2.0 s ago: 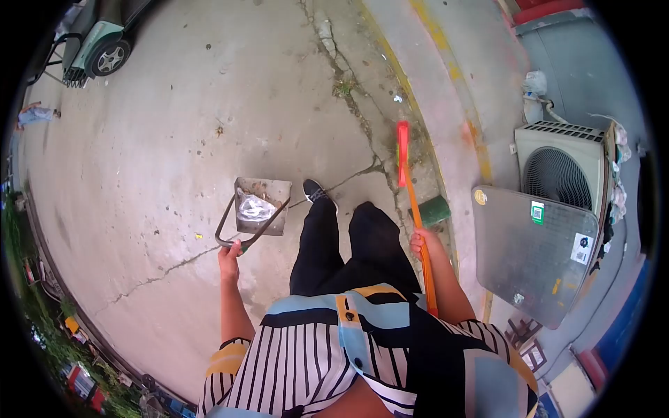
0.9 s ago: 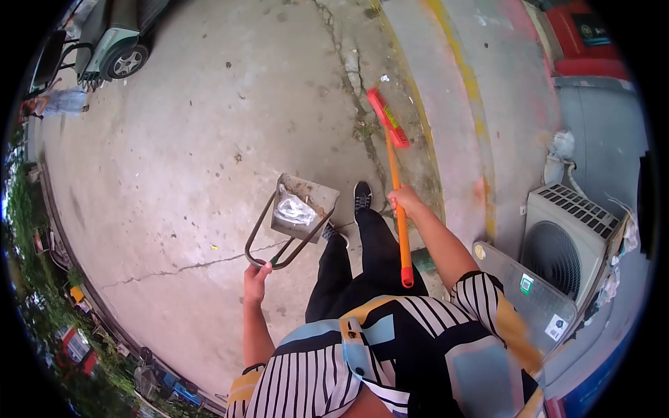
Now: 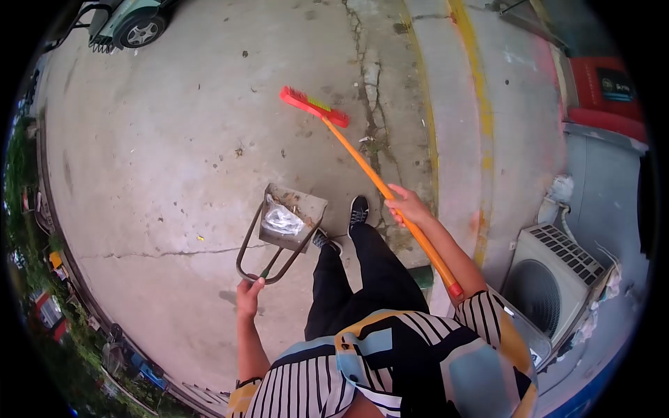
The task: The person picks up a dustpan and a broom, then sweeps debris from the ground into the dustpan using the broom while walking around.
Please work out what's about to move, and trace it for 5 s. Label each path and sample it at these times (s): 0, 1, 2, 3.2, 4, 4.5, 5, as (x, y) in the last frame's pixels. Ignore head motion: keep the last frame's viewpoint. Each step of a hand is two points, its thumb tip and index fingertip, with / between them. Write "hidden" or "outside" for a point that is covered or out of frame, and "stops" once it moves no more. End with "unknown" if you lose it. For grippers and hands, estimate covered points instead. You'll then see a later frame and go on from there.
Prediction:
red broom with orange handle: (361, 162) (347, 205) (385, 240) (301, 236) (327, 117) (328, 133) (331, 162)
metal dustpan with loop handle: (289, 222) (300, 216) (267, 258) (243, 283) (237, 214) (247, 225) (280, 315)
left hand: (262, 280)/(261, 281) (263, 272)/(260, 272) (241, 298)/(239, 299) (228, 314)/(229, 314) (216, 281)/(220, 282) (229, 297)/(242, 294) (272, 343)/(279, 345)
right hand: (388, 201)/(390, 183) (371, 241)/(366, 235) (391, 264)/(390, 266) (326, 257)/(328, 260) (362, 150)/(363, 143) (342, 169)/(345, 167) (382, 202)/(387, 193)

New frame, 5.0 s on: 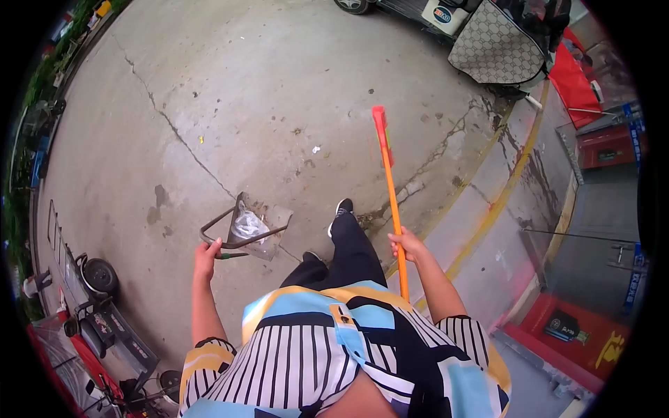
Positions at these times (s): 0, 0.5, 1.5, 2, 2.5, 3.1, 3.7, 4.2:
red broom with orange handle: (391, 188) (334, 172) (277, 186) (276, 204) (247, 213) (250, 221) (234, 208) (188, 211)
metal dustpan with loop handle: (253, 229) (239, 224) (193, 206) (193, 203) (206, 201) (204, 204) (194, 215) (183, 222)
left hand: (220, 240)/(219, 248) (205, 239)/(206, 249) (192, 228)/(191, 231) (202, 223)/(199, 224) (226, 212)/(220, 213) (220, 219)/(215, 222) (206, 227)/(205, 230) (190, 230)/(191, 235)
right hand: (391, 231)/(396, 231) (334, 189)/(340, 188) (318, 220)/(318, 212) (294, 239)/(296, 233) (249, 245)/(253, 241) (249, 250)/(253, 248) (241, 244)/(245, 239) (202, 234)/(206, 231)

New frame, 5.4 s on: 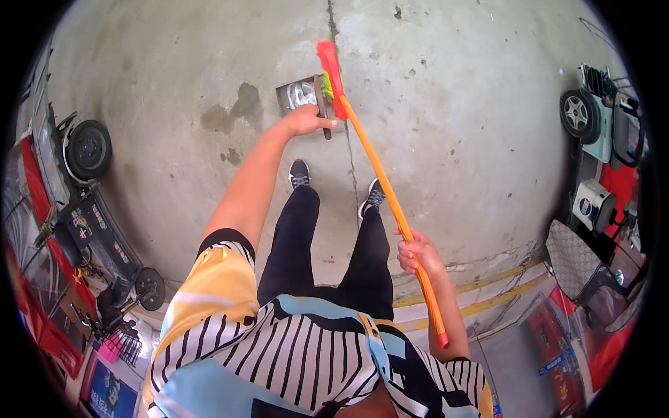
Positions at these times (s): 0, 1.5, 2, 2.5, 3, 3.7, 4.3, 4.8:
red broom with orange handle: (383, 178) (345, 201) (323, 261) (290, 270) (264, 270) (258, 276) (266, 277) (258, 279)
metal dustpan with loop handle: (306, 100) (265, 127) (216, 215) (217, 241) (206, 241) (182, 267) (183, 286) (197, 274)
small yellow wrapper: hidden (288, 132) (253, 176) (247, 212) (249, 208) (231, 215) (212, 250) (229, 244)
left hand: (332, 125)/(321, 125) (260, 161)/(258, 157) (215, 247)/(212, 242) (230, 263)/(226, 256) (226, 263)/(222, 256) (188, 287)/(189, 286) (184, 302)/(186, 307) (192, 296)/(196, 297)
right hand: (404, 243)/(400, 234) (341, 289)/(345, 283) (330, 321)/(333, 316) (292, 309)/(295, 306) (272, 314)/(275, 311) (274, 312)/(278, 309) (281, 309)/(285, 310) (271, 303)/(274, 307)

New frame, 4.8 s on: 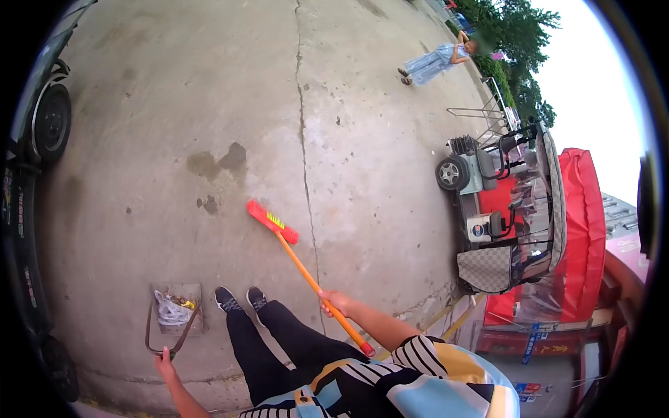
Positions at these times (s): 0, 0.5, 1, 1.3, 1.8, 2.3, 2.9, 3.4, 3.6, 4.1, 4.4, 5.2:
red broom with orange handle: (301, 268) (296, 276) (290, 277) (290, 274) (289, 273) (289, 275) (257, 257) (223, 262) (219, 268) (226, 242) (234, 250) (220, 235)
metal dustpan with loop handle: (175, 311) (173, 316) (172, 314) (171, 311) (171, 309) (171, 314) (169, 330) (168, 328) (168, 328) (169, 330) (167, 333) (165, 335)
small yellow wrapper: (189, 305) (182, 310) (183, 308) (182, 305) (182, 302) (182, 309) (178, 326) (178, 325) (178, 326) (178, 327) (176, 331) (174, 335)
right hand: (319, 292)/(320, 299) (317, 296)/(316, 301) (312, 301)/(311, 305) (312, 301)/(312, 304) (309, 301)/(311, 304) (309, 296)/(312, 298) (327, 279)/(324, 277) (277, 254)/(281, 248) (284, 258)/(285, 252) (259, 236)/(261, 229) (253, 235)/(251, 229) (231, 214)/(228, 214)

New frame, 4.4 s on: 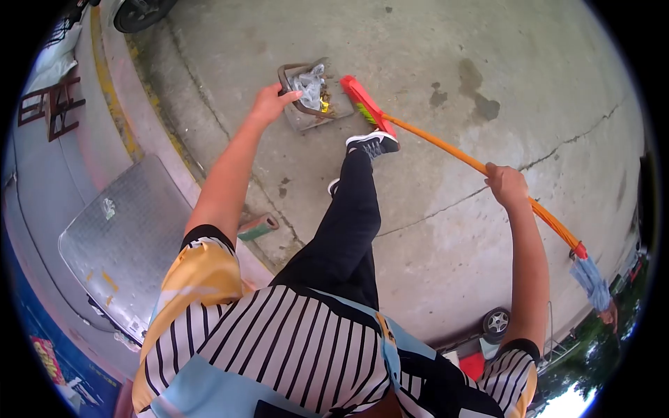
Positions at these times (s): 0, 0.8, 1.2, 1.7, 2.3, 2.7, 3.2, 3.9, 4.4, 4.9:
red broom with orange handle: (465, 159) (480, 141) (503, 182) (445, 208) (335, 215) (328, 221) (309, 222) (278, 182) (266, 168) (266, 156)
metal dustpan with loop handle: (315, 94) (311, 93) (307, 93) (302, 88) (265, 100) (266, 114) (270, 116) (240, 102) stops
small yellow wrapper: (324, 106) (317, 105) (313, 104) (311, 99) (272, 112) (270, 120) (268, 128) (236, 117) stops
left hand: (300, 93)/(291, 94) (300, 93)/(293, 91) (300, 94)/(292, 92) (300, 94)/(293, 93) (255, 128)/(254, 124) (262, 155)/(259, 145) (276, 172)/(267, 155) (256, 160)/(242, 145) (257, 160)/(246, 145) (247, 156)/(239, 143)
right hand: (492, 181)/(496, 176) (512, 152)/(509, 148) (534, 200)/(532, 192) (455, 269)/(460, 268) (325, 240)/(319, 245) (312, 251)/(305, 254) (288, 263)/(280, 261) (257, 228)/(260, 226) (249, 218)/(254, 210) (246, 209)/(253, 203)

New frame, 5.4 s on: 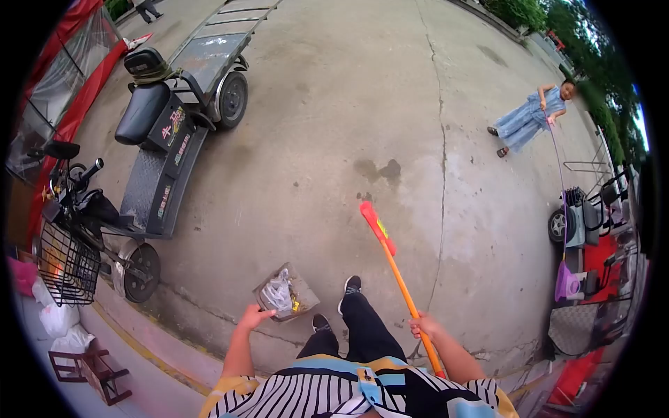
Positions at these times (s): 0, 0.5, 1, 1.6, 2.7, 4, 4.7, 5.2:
red broom with orange handle: (399, 280) (405, 207) (364, 79) (335, 46) (303, 50) (376, 40) (423, 53) (429, 56)
metal dustpan with loop handle: (285, 293) (261, 217) (258, 104) (277, 51) (274, 55) (315, 34) (341, 18) (383, 17)
small yellow wrapper: (296, 304) (279, 197) (272, 107) (282, 55) hidden (322, 37) (348, 24) (386, 21)
left hand: (273, 313)/(269, 313) (237, 216)/(235, 225) (248, 100)/(243, 109) (281, 52)/(272, 60) (289, 54)/(281, 62) (295, 28)/(292, 30) (332, 7)/(331, 8) (373, 6)/(369, 7)
right hand: (408, 321)/(412, 319) (408, 213)/(413, 216) (377, 100)/(380, 101) (342, 52)/(344, 52) (308, 50)/(308, 54) (370, 43)/(372, 45) (418, 53)/(418, 54) (422, 54)/(423, 54)

